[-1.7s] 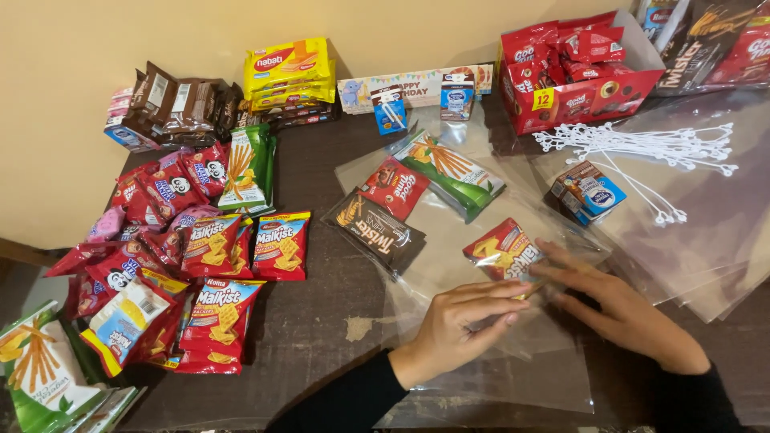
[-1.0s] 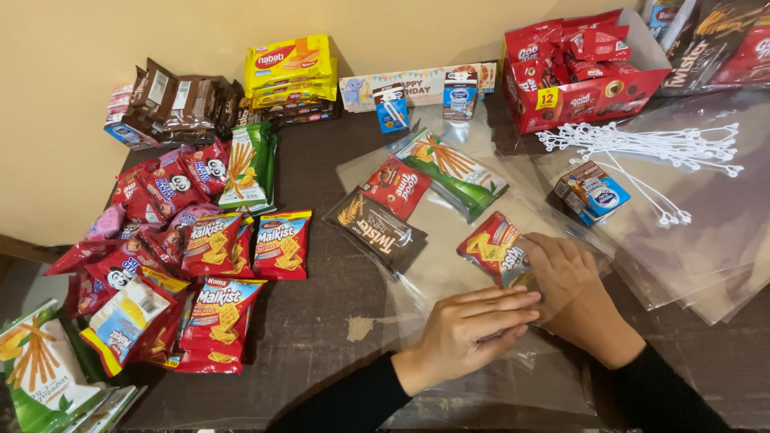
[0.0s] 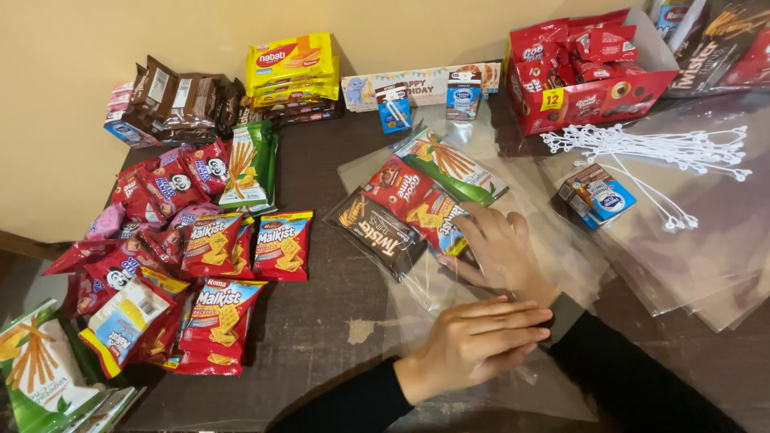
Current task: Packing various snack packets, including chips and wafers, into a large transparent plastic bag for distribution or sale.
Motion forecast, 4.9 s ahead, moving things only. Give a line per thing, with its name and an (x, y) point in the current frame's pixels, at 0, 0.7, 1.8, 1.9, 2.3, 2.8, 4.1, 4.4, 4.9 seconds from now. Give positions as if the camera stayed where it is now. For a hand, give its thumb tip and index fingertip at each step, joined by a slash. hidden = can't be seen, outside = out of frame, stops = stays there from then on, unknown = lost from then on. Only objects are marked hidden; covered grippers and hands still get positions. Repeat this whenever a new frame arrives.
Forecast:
red Malkist cracker packet: (438, 219) (427, 215) (423, 205) stops
left hand: (533, 342)/(547, 330) (535, 341)/(546, 328) (534, 340)/(548, 329) (534, 341)/(548, 330) (534, 342)/(549, 330) (403, 214)/(402, 185) (404, 219)/(401, 191) stops
right hand: (443, 257)/(456, 222) (439, 257)/(444, 235) (451, 248)/(445, 222) (443, 256)/(435, 228) (440, 253)/(437, 224) (438, 252)/(429, 217) (454, 247)/(454, 208) (454, 245)/(456, 208) (451, 248)/(446, 211)

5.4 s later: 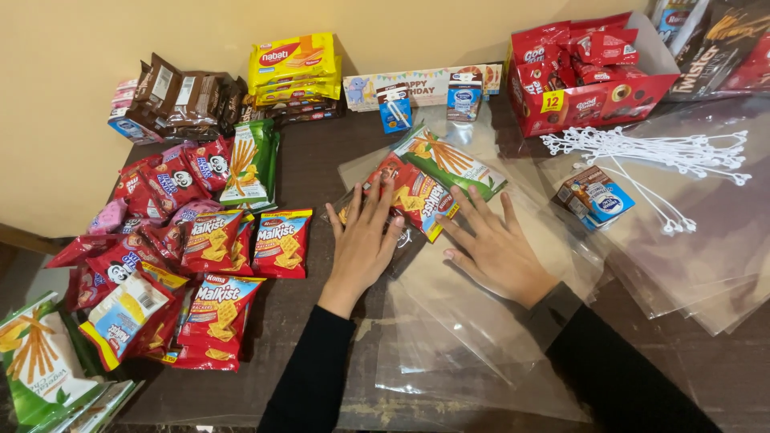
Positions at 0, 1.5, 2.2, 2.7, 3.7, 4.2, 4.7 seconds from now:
blue and brown milk carton: (596, 197) (596, 197) (596, 197) (596, 197) (602, 198) (682, 213) (660, 219)
left hand: (400, 218)/(393, 180) (380, 213)/(374, 186) (390, 216)/(393, 192) (389, 217)/(391, 190) (353, 207)/(351, 185) (405, 219)/(402, 191) (519, 352)/(522, 305)
right hand: (445, 254)/(437, 219) (437, 256)/(422, 228) (479, 261)/(459, 224) (629, 303)/(598, 315) (601, 206)/(620, 181) (724, 187)/(695, 186) (681, 208)/(670, 182)

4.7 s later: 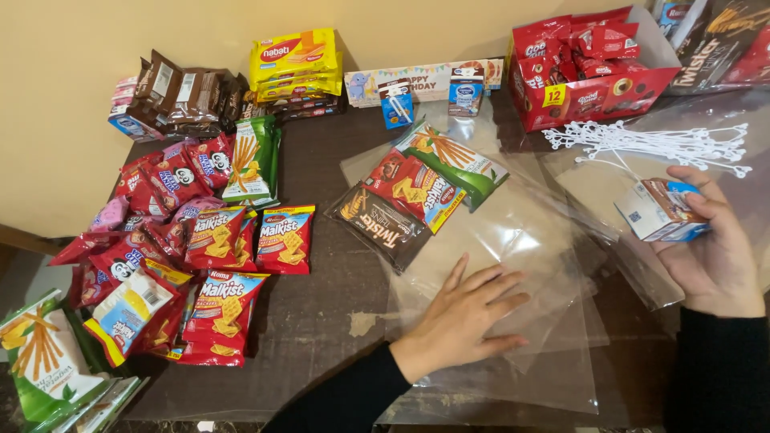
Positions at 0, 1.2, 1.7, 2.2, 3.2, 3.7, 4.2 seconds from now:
blue and brown milk carton: (664, 210) (645, 328) (580, 296) (570, 309) (571, 307) (564, 293) (489, 247)
left hand: (526, 343)/(527, 298) (516, 308)/(532, 288) (519, 312)/(535, 285) (517, 308)/(534, 283) (521, 314)/(537, 290) (522, 316)/(540, 295) (530, 325)/(549, 304)
right hand: (685, 199)/(673, 174) (648, 320)/(607, 317) (592, 289)/(556, 285) (591, 305)/(550, 276) (594, 295)/(568, 259) (572, 317)/(560, 271) (487, 275)/(489, 223)

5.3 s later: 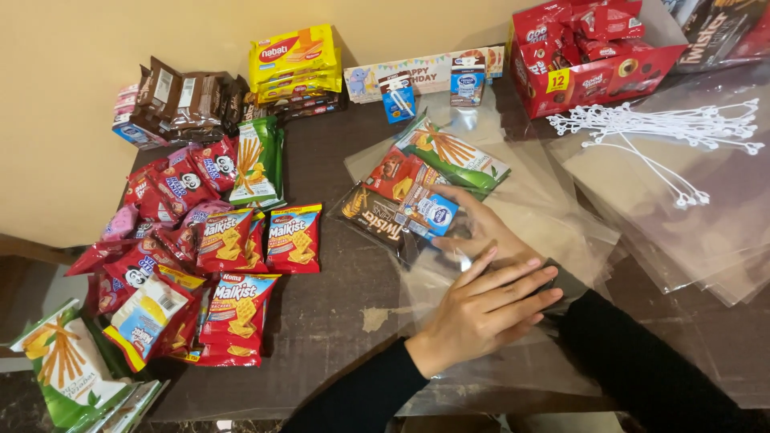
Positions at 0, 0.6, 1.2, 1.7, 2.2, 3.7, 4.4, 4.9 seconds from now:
blue and brown milk carton: (427, 213) (413, 219) (399, 214) (395, 212) (392, 210) (373, 212) stops
left hand: (542, 309)/(560, 290) (532, 308)/(543, 275) (525, 293)/(529, 289) (523, 291)/(526, 289) (527, 295)/(531, 289) (522, 295)/(526, 294) stops
right hand: (433, 243)/(427, 188) (436, 227)/(425, 191) (420, 228)/(414, 205) (419, 214)/(404, 193) (419, 230)/(421, 205) (460, 210)/(404, 236) (424, 263)/(401, 232) (424, 255)/(402, 228)

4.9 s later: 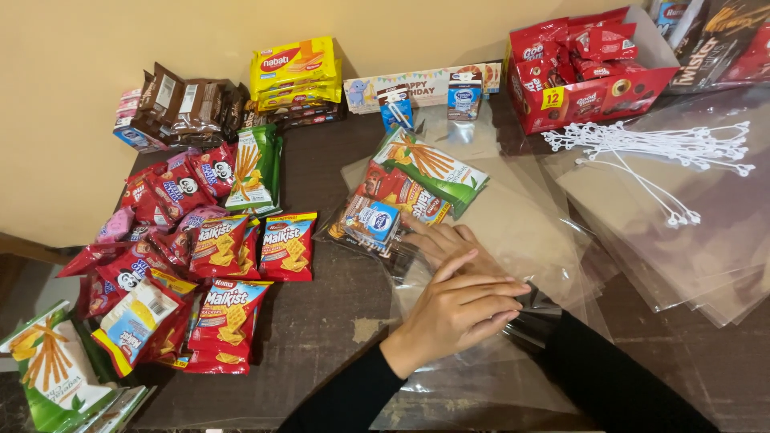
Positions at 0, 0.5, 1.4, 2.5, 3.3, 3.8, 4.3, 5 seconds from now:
left hand: (516, 310)/(520, 309) (518, 310)/(519, 309) (517, 313)/(521, 308) (371, 204)/(358, 188) (370, 202)/(358, 188) (370, 203)/(359, 188) (370, 205)/(360, 187) (353, 200)/(349, 185)
right hand: (419, 264)/(398, 236) (444, 245)/(411, 231) (434, 255)/(425, 218) (432, 264)/(410, 242) (433, 262)/(410, 241) (433, 263)/(409, 241) (434, 264)/(412, 243) (435, 265)/(417, 242)

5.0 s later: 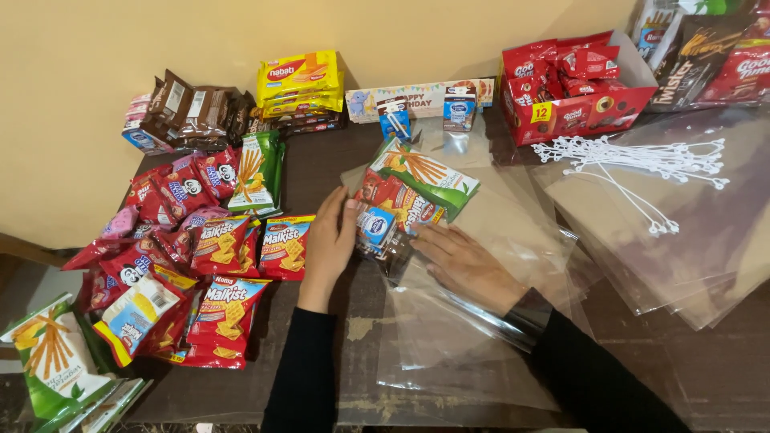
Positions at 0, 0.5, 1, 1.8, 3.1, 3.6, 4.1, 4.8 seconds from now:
red Hello Panda packet: (219, 173) (219, 173) (219, 173) (219, 173) (219, 173) (228, 167) (228, 167) (264, 148)
left hand: (352, 203)/(349, 190) (307, 213)/(301, 196) (294, 227)/(286, 214) (253, 209)/(248, 193) (231, 180)/(202, 157) (234, 181)/(221, 161) (223, 175)/(222, 170) (246, 142)/(246, 137)
right hand: (429, 269)/(412, 246) (441, 272)/(431, 235) stops

